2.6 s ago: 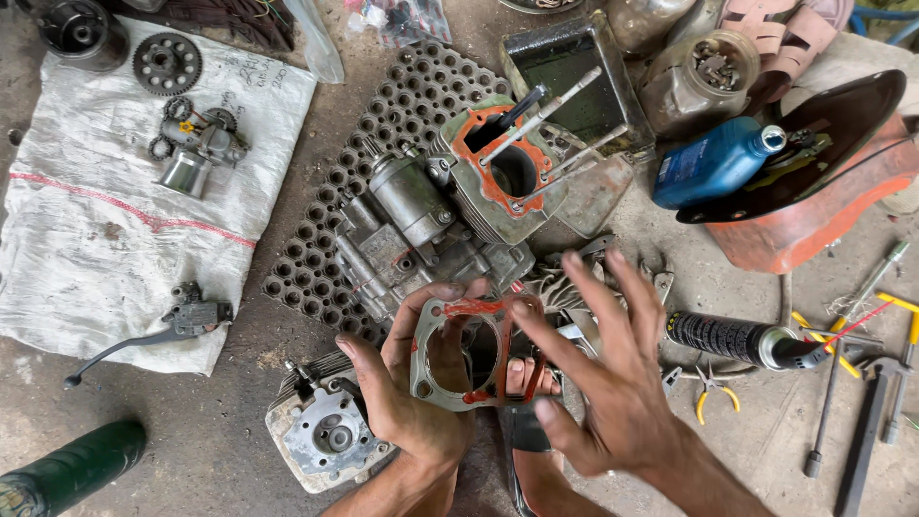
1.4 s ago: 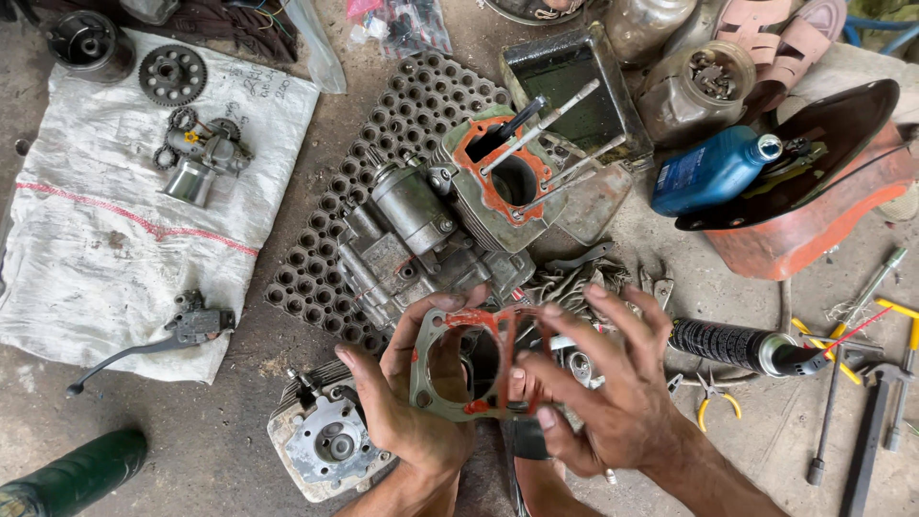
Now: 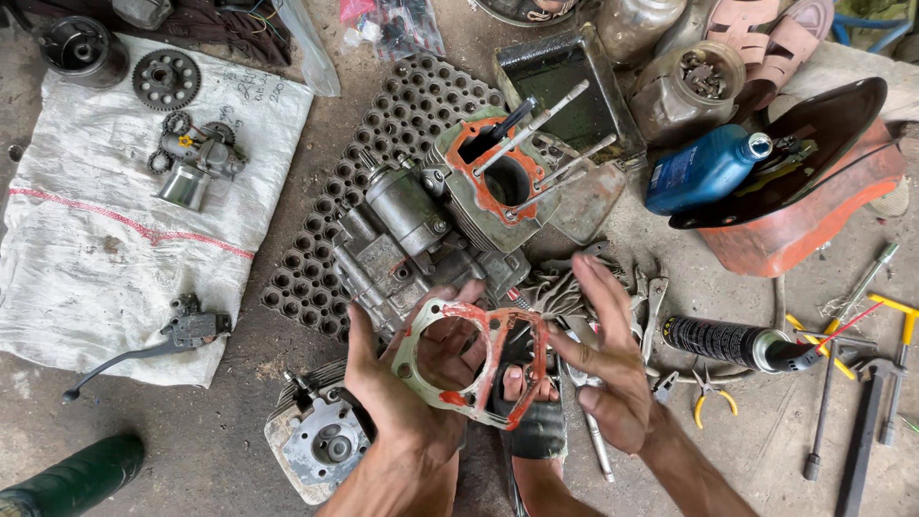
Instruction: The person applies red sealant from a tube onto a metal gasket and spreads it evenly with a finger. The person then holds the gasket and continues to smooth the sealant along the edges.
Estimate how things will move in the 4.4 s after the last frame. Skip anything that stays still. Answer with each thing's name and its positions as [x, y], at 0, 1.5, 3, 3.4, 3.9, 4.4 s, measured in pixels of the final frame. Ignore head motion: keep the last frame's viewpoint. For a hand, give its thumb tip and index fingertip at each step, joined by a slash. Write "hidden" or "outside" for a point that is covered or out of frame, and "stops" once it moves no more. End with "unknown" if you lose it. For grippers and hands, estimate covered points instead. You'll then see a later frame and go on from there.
metal gasket coated with red sealant: [471, 360] [468, 360] [445, 335] [437, 319] [449, 327] [450, 325]
left hand: [351, 310]/[449, 296] [358, 296]/[461, 304] [321, 341]/[402, 299] [317, 338]/[389, 293] [345, 396]/[405, 322] [336, 400]/[399, 323]
right hand: [604, 391]/[566, 341] [569, 392]/[547, 332] [511, 420]/[513, 393] [496, 402]/[490, 365] [507, 389]/[527, 347] [494, 403]/[510, 347]

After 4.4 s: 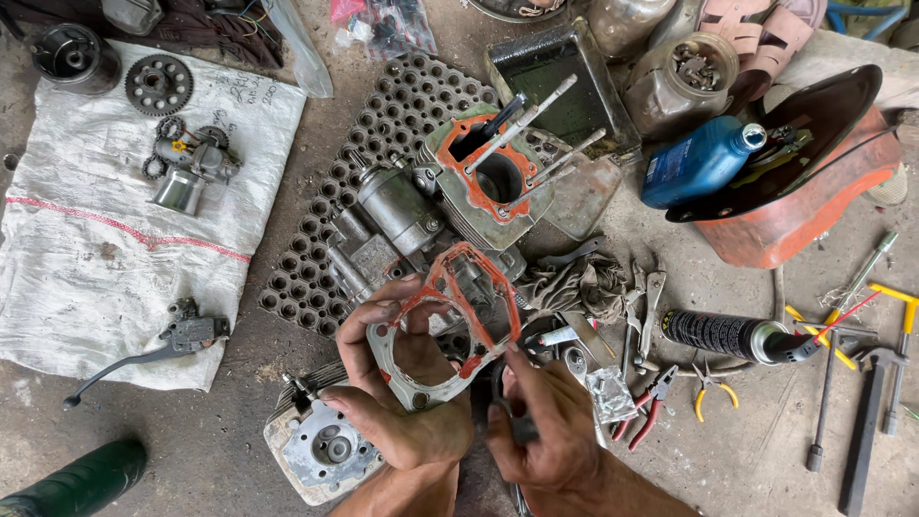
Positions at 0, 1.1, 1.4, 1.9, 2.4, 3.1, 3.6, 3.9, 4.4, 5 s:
metal gasket coated with red sealant: [444, 325] [448, 330] [458, 335] [453, 334] [452, 317] [444, 312] [423, 301] [455, 312] [460, 324] [527, 309]
left hand: [330, 401]/[393, 323] [339, 406]/[400, 329] [351, 407]/[422, 326] [363, 425]/[433, 327] [348, 331]/[402, 293] [340, 312]/[401, 286] [322, 324]/[369, 280] [352, 327]/[403, 287] [371, 367]/[418, 307] [360, 417]/[366, 295]
right hand: [492, 403]/[508, 346] [493, 415]/[489, 363] [542, 391]/[509, 331] [557, 400]/[538, 366] [488, 379]/[500, 345] [495, 380]/[498, 344] [503, 378]/[495, 319] [497, 382]/[564, 271] [516, 348]/[608, 254] [531, 299]/[647, 188]

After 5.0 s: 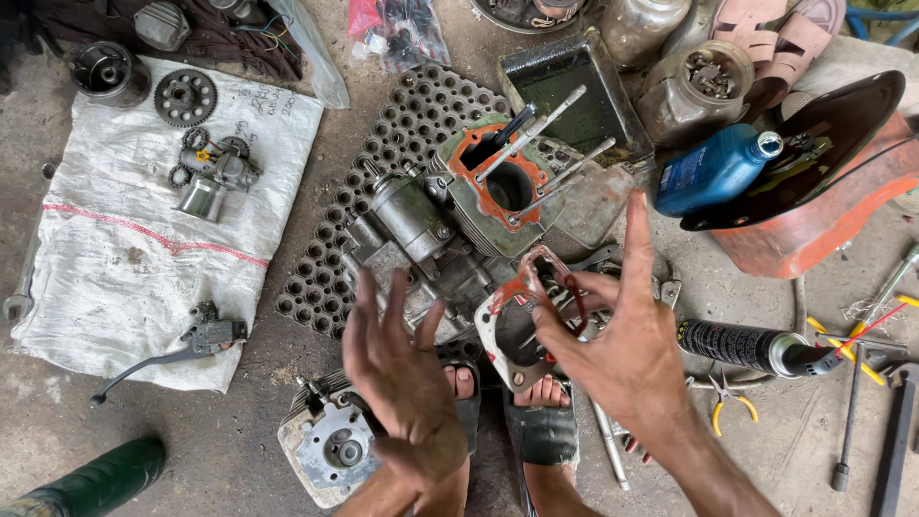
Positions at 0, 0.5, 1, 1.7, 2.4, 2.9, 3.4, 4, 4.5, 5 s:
metal gasket coated with red sealant: [530, 317] [525, 329] [537, 330] [525, 340] [534, 332] [507, 352] [495, 341] [476, 327] [474, 325] [454, 317]
left hand: [362, 424]/[370, 304] outside/[452, 478] [500, 507]/[453, 454] [506, 504]/[477, 453] [397, 352]/[391, 261] [447, 291]/[533, 305] [430, 287]/[504, 271] [411, 274]/[484, 251] [407, 278]/[482, 253] [388, 317]/[421, 249]
right hand: [534, 307]/[650, 196] [540, 330]/[600, 203] [546, 325]/[621, 203] [532, 342]/[595, 213] [554, 326]/[613, 191] [509, 355]/[511, 232] [568, 390]/[554, 303] [576, 425]/[530, 374] [559, 422]/[525, 353] [527, 450]/[496, 357]

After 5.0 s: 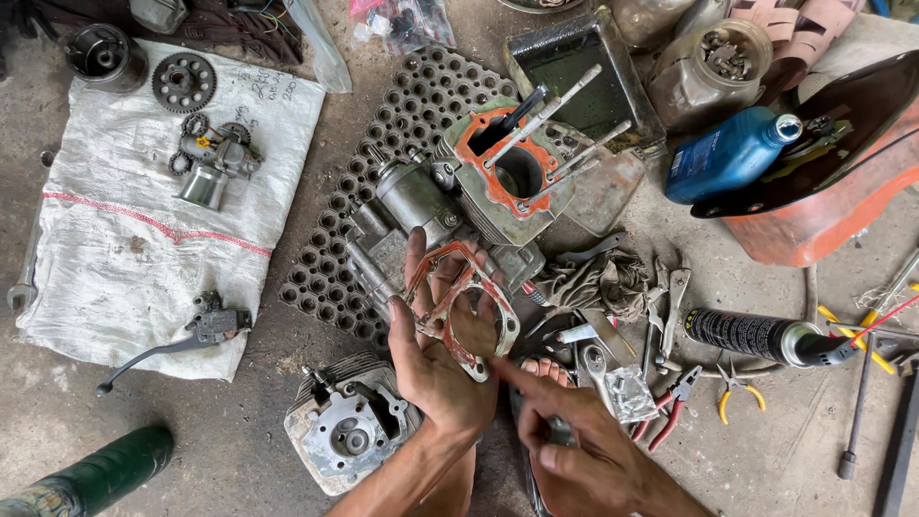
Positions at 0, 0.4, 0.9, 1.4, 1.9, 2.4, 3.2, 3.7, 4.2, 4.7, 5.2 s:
metal gasket coated with red sealant: [461, 307] [461, 311] [458, 314] [466, 317] [465, 316] [465, 319] [460, 322] [466, 334] [477, 343] [495, 359] [480, 348]
left hand: [393, 307]/[427, 237] [392, 321]/[406, 243] [390, 326]/[402, 246] [398, 323]/[405, 250] [393, 324]/[403, 250] [394, 326]/[411, 244] [378, 328]/[410, 245] [375, 315]/[436, 245] [401, 288]/[474, 248] [444, 286]/[516, 270] [423, 284]/[502, 258]
right hand: [537, 442]/[504, 348] [546, 458]/[497, 359] [549, 447]/[503, 361] [559, 438]/[517, 363] [560, 426]/[511, 381] [538, 425]/[491, 368] [548, 433]/[504, 377] [581, 397]/[553, 338] [588, 415]/[555, 357] [589, 420]/[533, 364] [587, 449]/[538, 384]

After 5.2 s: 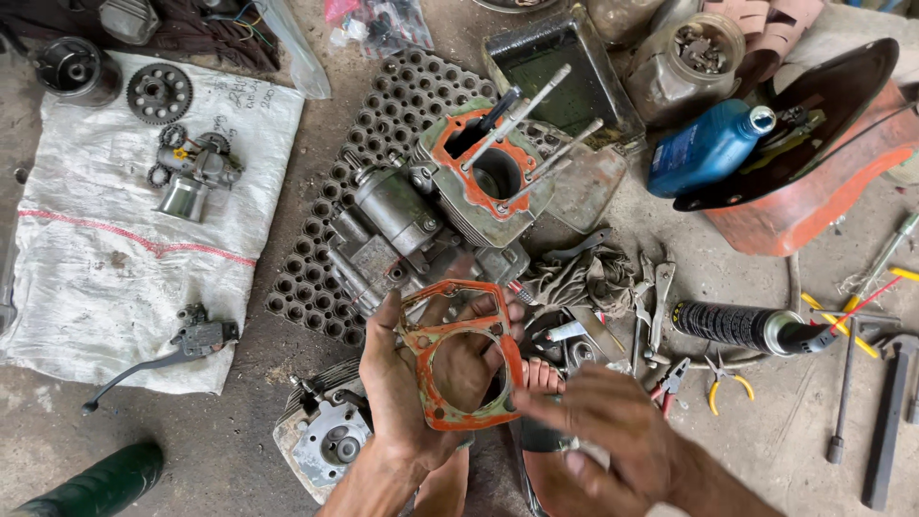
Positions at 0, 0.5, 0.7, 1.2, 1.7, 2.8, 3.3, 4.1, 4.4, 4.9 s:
metal gasket coated with red sealant: [462, 356] [450, 357] [453, 358] [451, 357] [452, 356] [477, 375] [491, 375] [471, 360] [475, 368] [471, 375]
left hand: [404, 293]/[483, 264] [362, 325]/[430, 256] [363, 327]/[433, 256] [361, 335]/[423, 252] [354, 324]/[427, 252] [398, 318]/[483, 267] [425, 325]/[510, 275] [392, 353]/[440, 255] [388, 304]/[496, 284] [411, 292]/[520, 298]
right hand: [571, 455]/[521, 391] [542, 456]/[505, 390] [550, 432]/[530, 347] [549, 462]/[505, 402] [569, 461]/[525, 409] [585, 397]/[523, 365] [563, 430]/[488, 339] [568, 451]/[525, 338] [565, 410]/[535, 340] [581, 435]/[548, 376]

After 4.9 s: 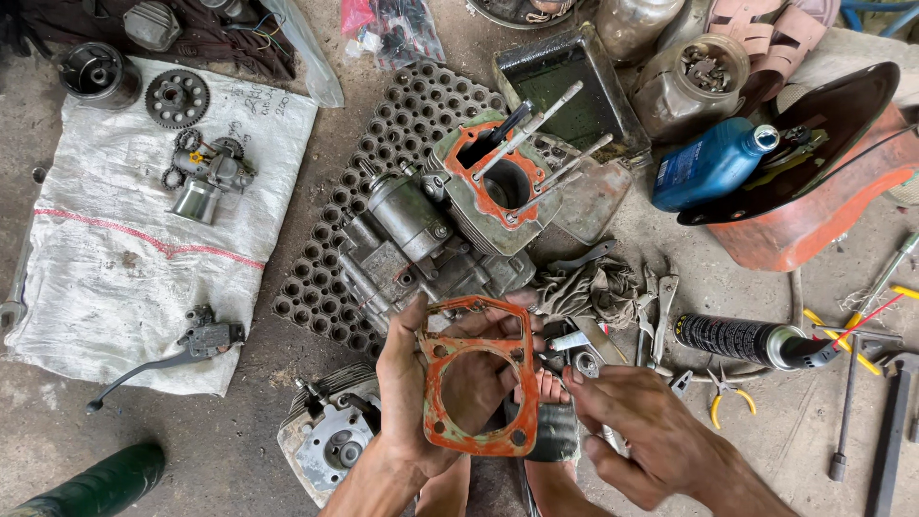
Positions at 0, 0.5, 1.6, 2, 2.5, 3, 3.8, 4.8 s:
metal gasket coated with red sealant: [480, 376] [480, 385] [485, 385] [485, 382] [469, 363] [460, 360] [462, 371] [444, 350]
left hand: [422, 293]/[528, 302] [433, 296]/[536, 313] [432, 305]/[536, 315] [427, 303]/[518, 317] [396, 300]/[507, 287] [367, 343]/[452, 282] [368, 417]/[434, 309] [346, 343]/[428, 262]
right hand: [586, 439]/[554, 380] [576, 450]/[553, 390] [557, 402]/[556, 316] [560, 420]/[531, 361] [559, 478]/[530, 411] [547, 456]/[545, 373] [539, 450]/[526, 372] [538, 424]/[515, 338]

